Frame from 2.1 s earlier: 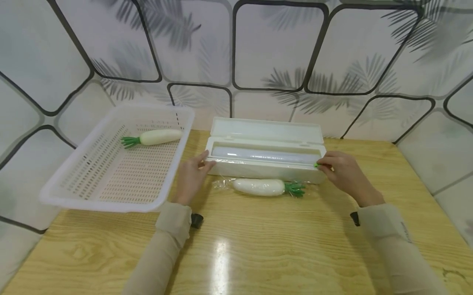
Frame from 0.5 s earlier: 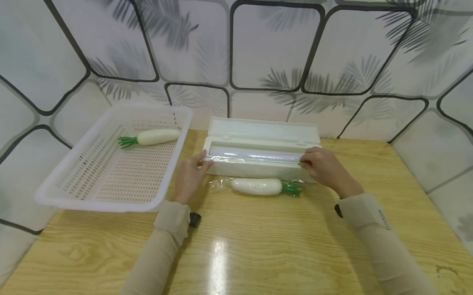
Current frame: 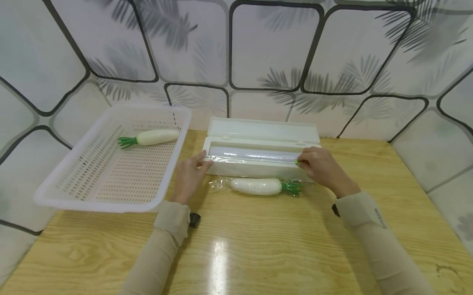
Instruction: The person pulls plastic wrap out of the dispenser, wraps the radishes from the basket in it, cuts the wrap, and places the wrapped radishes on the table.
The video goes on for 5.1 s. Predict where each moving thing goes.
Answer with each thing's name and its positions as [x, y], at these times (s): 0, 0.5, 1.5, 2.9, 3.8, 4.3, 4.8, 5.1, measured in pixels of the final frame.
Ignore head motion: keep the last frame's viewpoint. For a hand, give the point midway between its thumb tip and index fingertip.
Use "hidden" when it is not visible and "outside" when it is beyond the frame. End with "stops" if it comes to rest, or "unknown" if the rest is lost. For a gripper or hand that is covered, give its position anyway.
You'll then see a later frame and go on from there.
white radish with green leaves: [262, 187] [262, 187] [262, 187] [266, 190] [266, 189] [267, 195] [269, 199] [269, 201]
white plastic wrap dispenser: [262, 156] [275, 163] [273, 161] [270, 157] stops
clear plastic wrap sheet: [260, 171] [239, 174] hidden [263, 173] [263, 173] [265, 179] [265, 182] [266, 183]
left hand: [209, 156] [216, 159] [210, 159] [234, 191] [236, 181] [238, 190] [238, 196] [238, 198]
right hand: [297, 163] [253, 164] [208, 161] [290, 191] [289, 190] [292, 196] [296, 199] [297, 202]

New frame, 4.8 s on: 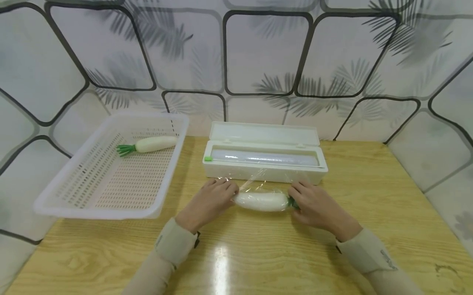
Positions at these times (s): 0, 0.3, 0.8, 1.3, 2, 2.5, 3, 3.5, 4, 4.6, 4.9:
white radish with green leaves: [266, 202] [267, 203] [266, 203] [269, 198] [265, 219] [265, 210] [265, 204] stops
clear plastic wrap sheet: [262, 184] [263, 185] [263, 186] [264, 186] [262, 211] [263, 202] stops
left hand: [236, 199] [236, 201] [235, 203] [239, 201] [235, 210] [236, 206] [238, 202] [238, 198] [237, 197] [226, 203] [225, 205]
right hand: [293, 201] [294, 204] [294, 202] [299, 193] [292, 220] [289, 209] [289, 205] [293, 202] [295, 197] [304, 204] [304, 203]

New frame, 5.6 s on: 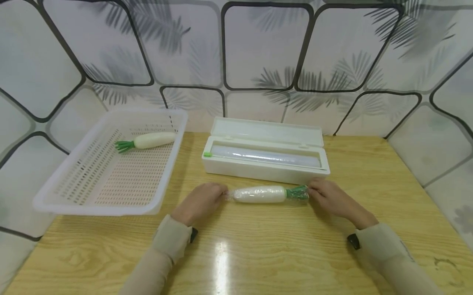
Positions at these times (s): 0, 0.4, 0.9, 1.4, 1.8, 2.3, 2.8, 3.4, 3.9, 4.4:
white radish with green leaves: [266, 194] [267, 189] [266, 190] [266, 194] [268, 200] [269, 208] [265, 204] stops
clear plastic wrap sheet: [265, 194] [266, 189] [266, 190] [265, 194] [267, 200] [269, 208] [265, 204] stops
left hand: [224, 198] [230, 188] [227, 195] [225, 199] [226, 223] [245, 257] [233, 234] [243, 245] [248, 242] [239, 219]
right hand: [307, 193] [306, 185] [306, 186] [308, 189] [303, 183] [287, 173] [294, 178] [289, 177] [291, 181] [294, 184]

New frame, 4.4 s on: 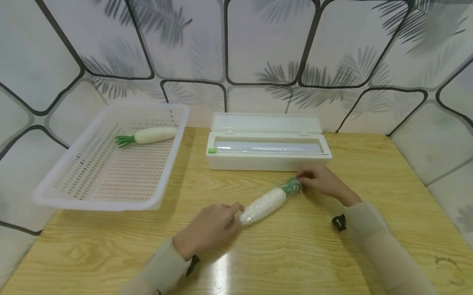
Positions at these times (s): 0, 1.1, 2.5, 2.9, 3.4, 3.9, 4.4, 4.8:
white radish with green leaves: [268, 202] [268, 191] [261, 186] [260, 184] [259, 184] [260, 185] [293, 185] [337, 185]
clear plastic wrap sheet: [268, 202] [266, 191] hidden hidden hidden hidden hidden hidden
left hand: [241, 215] [233, 185] [224, 182] stops
right hand: [297, 179] [305, 187] [282, 184] [282, 181] [279, 184] [274, 185] [308, 186] [345, 188]

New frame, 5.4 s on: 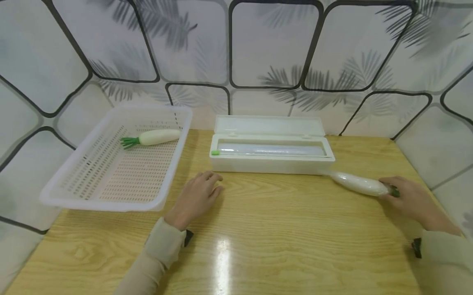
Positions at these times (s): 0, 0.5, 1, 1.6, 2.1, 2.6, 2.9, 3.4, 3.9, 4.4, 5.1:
white radish with green leaves: [366, 186] [376, 171] [373, 173] [379, 176] stops
left hand: [222, 184] [222, 183] [222, 179] [223, 167] [229, 157] [235, 156] [235, 156] [236, 155] [236, 153] [234, 148] [231, 151]
right hand: [378, 189] [387, 182] [381, 180] [358, 156] [320, 155] [298, 151] [294, 154] [296, 149] [299, 147] stops

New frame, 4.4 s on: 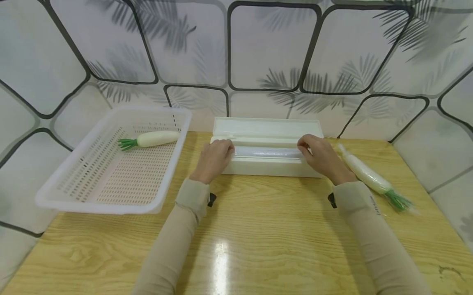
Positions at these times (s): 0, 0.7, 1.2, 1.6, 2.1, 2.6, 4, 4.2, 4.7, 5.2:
clear plastic wrap sheet: [266, 152] [268, 152] [268, 152] [267, 151] [268, 151] [269, 148] [273, 144] [273, 143] [275, 141] [277, 141]
left hand: [233, 150] [230, 153] [229, 149] [227, 144] [225, 146] [223, 142] [222, 133] [222, 133] stops
right hand: [298, 148] [301, 150] [303, 153] [306, 152] [312, 151] [314, 143] [325, 141] [327, 137] [334, 134] [338, 136]

